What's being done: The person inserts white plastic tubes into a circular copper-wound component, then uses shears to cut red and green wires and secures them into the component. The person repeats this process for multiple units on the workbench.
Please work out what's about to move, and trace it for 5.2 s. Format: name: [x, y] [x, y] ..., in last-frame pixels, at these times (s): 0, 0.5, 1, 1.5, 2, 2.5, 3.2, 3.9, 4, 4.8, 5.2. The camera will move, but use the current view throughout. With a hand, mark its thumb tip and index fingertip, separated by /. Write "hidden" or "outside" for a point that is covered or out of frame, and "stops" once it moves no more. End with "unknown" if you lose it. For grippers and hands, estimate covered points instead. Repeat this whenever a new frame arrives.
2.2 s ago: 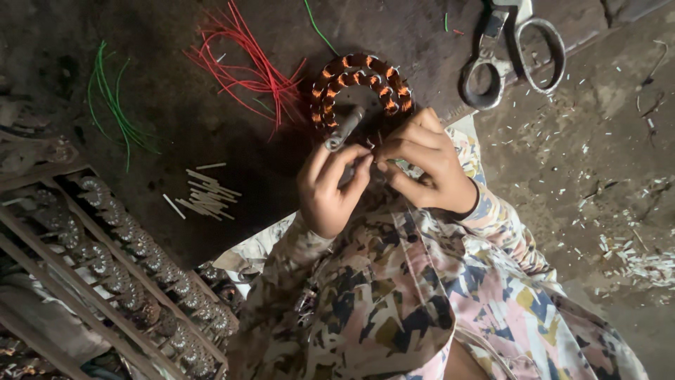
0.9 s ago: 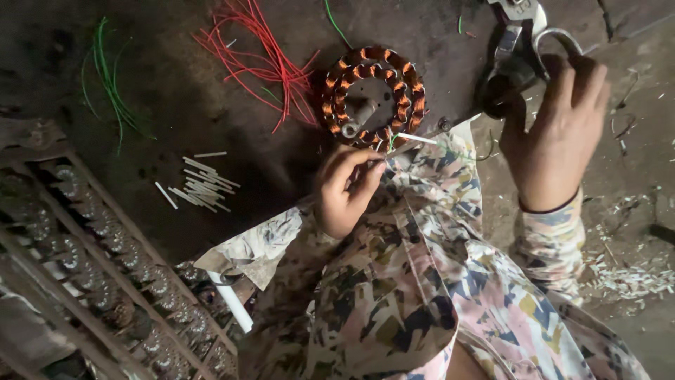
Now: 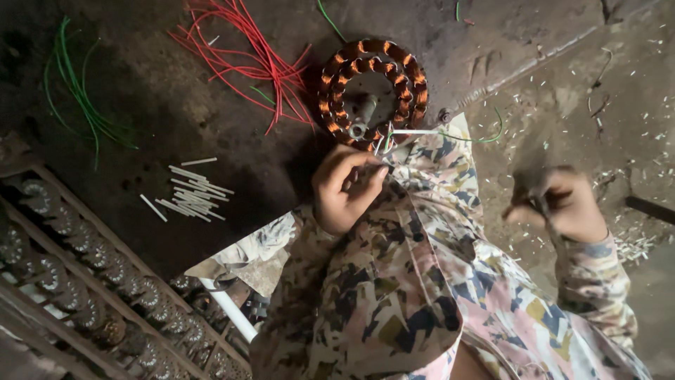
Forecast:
large metal shears: [540, 198] [485, 195] [482, 191] [593, 137] [534, 24] [517, 25] stops
green lead wire: [469, 138] [470, 140] [474, 139] [407, 141] [402, 146] [398, 147] [406, 145] [409, 140] [406, 145] [398, 153] [396, 154]
white plastic tube: [415, 132] [415, 132] [415, 132] [417, 137] [419, 142] [422, 147] [430, 155] [432, 150] [427, 155] hidden hidden
left hand: [383, 170]/[374, 161] [379, 171]/[372, 163] [380, 171]/[371, 162] [329, 185]/[332, 191] [372, 154]/[369, 145] [372, 155]/[366, 145] [390, 154]/[384, 137] [380, 151]/[377, 123] [385, 152]/[385, 129] [380, 150]/[375, 132] [376, 147]/[375, 131]
right hand: [509, 217]/[510, 197] [515, 218]/[507, 198] [524, 220]/[510, 203] [565, 181]/[580, 178] [538, 65]/[548, 59] [408, 156]/[427, 137] [440, 164]/[447, 152] [435, 167]/[446, 145] [432, 159]/[436, 141] [411, 130]/[434, 98] [410, 133]/[434, 100]

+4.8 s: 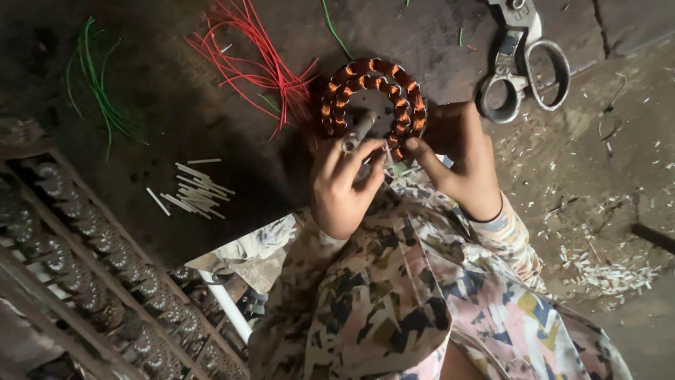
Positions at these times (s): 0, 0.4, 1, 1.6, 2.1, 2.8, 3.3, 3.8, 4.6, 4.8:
copper-wound stator with shaft: [373, 109] [373, 109] [377, 112] [375, 106] [376, 107] [362, 96] [366, 93] [369, 94] [370, 98] [371, 100]
green lead wire: [399, 164] [397, 165] [398, 162] [386, 156] [390, 154] [389, 137] [395, 141] [395, 145] [394, 152] [388, 153]
right hand: [412, 142]/[436, 113] [411, 145]/[436, 115] [412, 146]/[432, 122] [410, 151]/[430, 128] [414, 150]/[430, 132] [409, 140]/[421, 121] [414, 130]/[422, 109] [414, 137]/[423, 125] [407, 126]/[421, 114] [407, 127]/[421, 116]

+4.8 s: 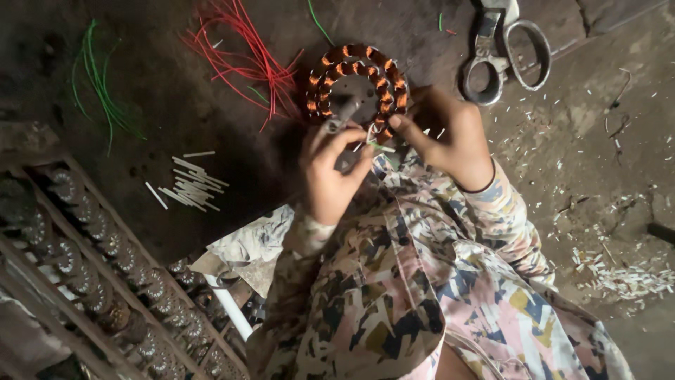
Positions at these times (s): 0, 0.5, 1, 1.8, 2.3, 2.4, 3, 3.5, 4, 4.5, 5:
white plastic tube: [388, 150] [388, 150] [391, 146] [395, 139] [399, 145] [395, 145] [383, 142] [381, 145] [381, 136] stops
left hand: [370, 144]/[362, 131] [368, 137]/[368, 124] [368, 137]/[367, 123] [355, 138]/[371, 127] [363, 142]/[369, 129] [364, 142]/[369, 129] [363, 139]/[367, 128] stops
right hand: [395, 119]/[409, 107] [395, 123]/[408, 108] [395, 126]/[408, 111] [401, 148]/[404, 134] [407, 156]/[411, 140] [404, 157]/[407, 142] [391, 154]/[388, 140] [397, 159]/[403, 155] [398, 135]/[405, 137] [396, 155]/[400, 148] [399, 155]/[401, 143]

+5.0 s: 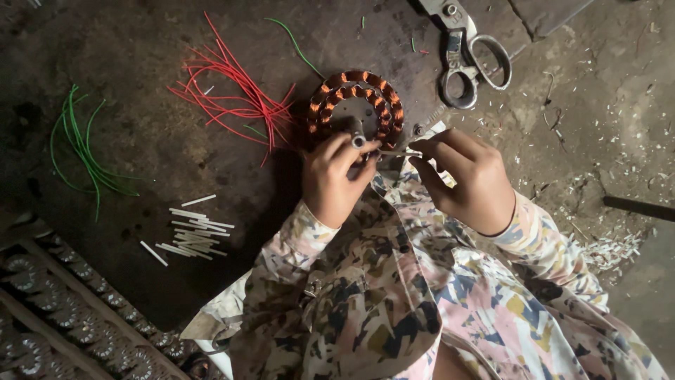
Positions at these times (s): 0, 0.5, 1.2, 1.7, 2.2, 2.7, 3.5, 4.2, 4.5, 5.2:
copper-wound stator with shaft: [355, 117] [355, 116] [355, 116] [360, 121] [371, 119] [370, 120] [368, 124] [407, 107] [410, 111] [400, 97]
green lead wire: hidden hidden hidden [417, 179] [420, 203] [404, 216] [399, 208] [442, 174] [435, 159] [418, 121]
white plastic tube: [394, 153] [391, 150] [393, 154] [394, 165] [392, 175] [384, 176] [380, 174] [427, 156] [441, 150] [420, 140]
left hand: [372, 158]/[374, 141] [374, 159]/[374, 139] [371, 155]/[373, 141] [374, 160]/[375, 146] [381, 166]/[383, 148] [378, 169]/[381, 151] [374, 166]/[379, 144] [406, 137]/[397, 131] [410, 136]/[409, 152] [417, 155]/[411, 132]
right hand: [417, 164]/[417, 153] [414, 162]/[419, 154] [406, 164]/[414, 153] [458, 174]/[456, 162] [457, 184]/[447, 172] [429, 172]/[423, 167] [412, 171]/[412, 166] [470, 159]/[445, 133] [423, 131]/[424, 117] [427, 115]/[430, 104]

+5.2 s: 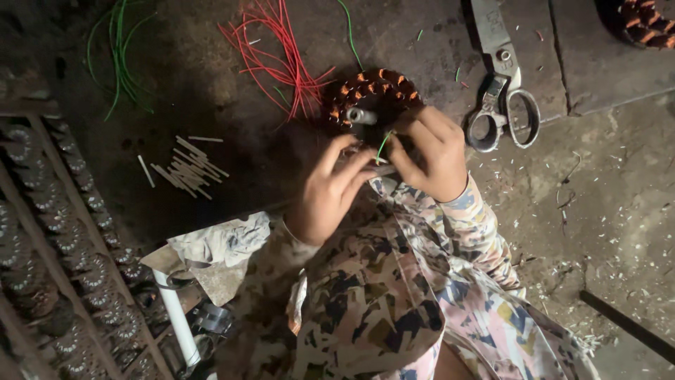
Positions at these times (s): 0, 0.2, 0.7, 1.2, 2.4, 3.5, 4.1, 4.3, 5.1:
copper-wound stator with shaft: [374, 114] [375, 117] [378, 121] [380, 123] [378, 123] [376, 117] [371, 115] [375, 116] [362, 121]
green lead wire: [384, 142] [380, 137] [406, 132] [404, 135] [404, 132] [392, 91] [342, 155] [346, 162] [338, 148]
white plastic tube: [380, 160] [376, 166] [368, 155] [366, 157] [363, 155] hidden hidden hidden [360, 140]
left hand: [373, 174]/[373, 150] [369, 172]/[370, 155] [362, 162]/[357, 156] [364, 167]/[359, 161] [352, 162]/[357, 151] [367, 140]/[361, 138] [363, 130]/[359, 127] [365, 137]/[360, 129] [340, 163]/[341, 147]
right hand: [394, 141]/[399, 130] [396, 139]/[402, 130] [432, 121]/[437, 126] [429, 125]/[436, 129] [436, 120]/[444, 123] [432, 100]/[422, 76] [400, 103]/[407, 80] [392, 107]/[405, 81] [390, 109]/[399, 80]

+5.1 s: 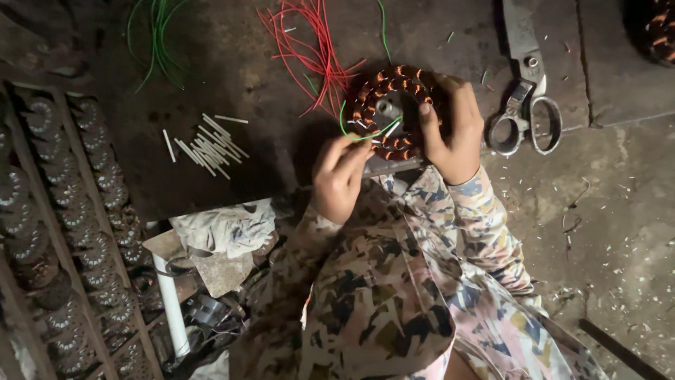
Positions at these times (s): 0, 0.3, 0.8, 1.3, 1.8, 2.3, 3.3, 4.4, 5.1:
copper-wound stator with shaft: [395, 112] [396, 116] [396, 116] [398, 117] [401, 117] [405, 114] [359, 127] stops
green lead wire: [365, 137] [369, 162] [365, 145] [361, 138] [356, 126] [366, 147] [352, 158] stops
red lead wire: hidden hidden hidden hidden hidden hidden hidden [302, 151] [350, 127]
left hand: [366, 152]/[370, 135] [367, 164]/[380, 144] [363, 152]/[376, 139] [357, 151]/[377, 137] [392, 137]/[385, 127] [389, 130]/[378, 124] [305, 119]/[299, 116] [298, 161]/[286, 150] [222, 127]/[222, 128]
right hand: [425, 103]/[438, 76] [424, 103]/[436, 75] [421, 102]/[435, 75] [418, 103]/[435, 75] [418, 109]/[434, 80] [416, 113]/[435, 78] [448, 108]/[462, 88] [323, 146]/[301, 123] [370, 352]/[360, 337]

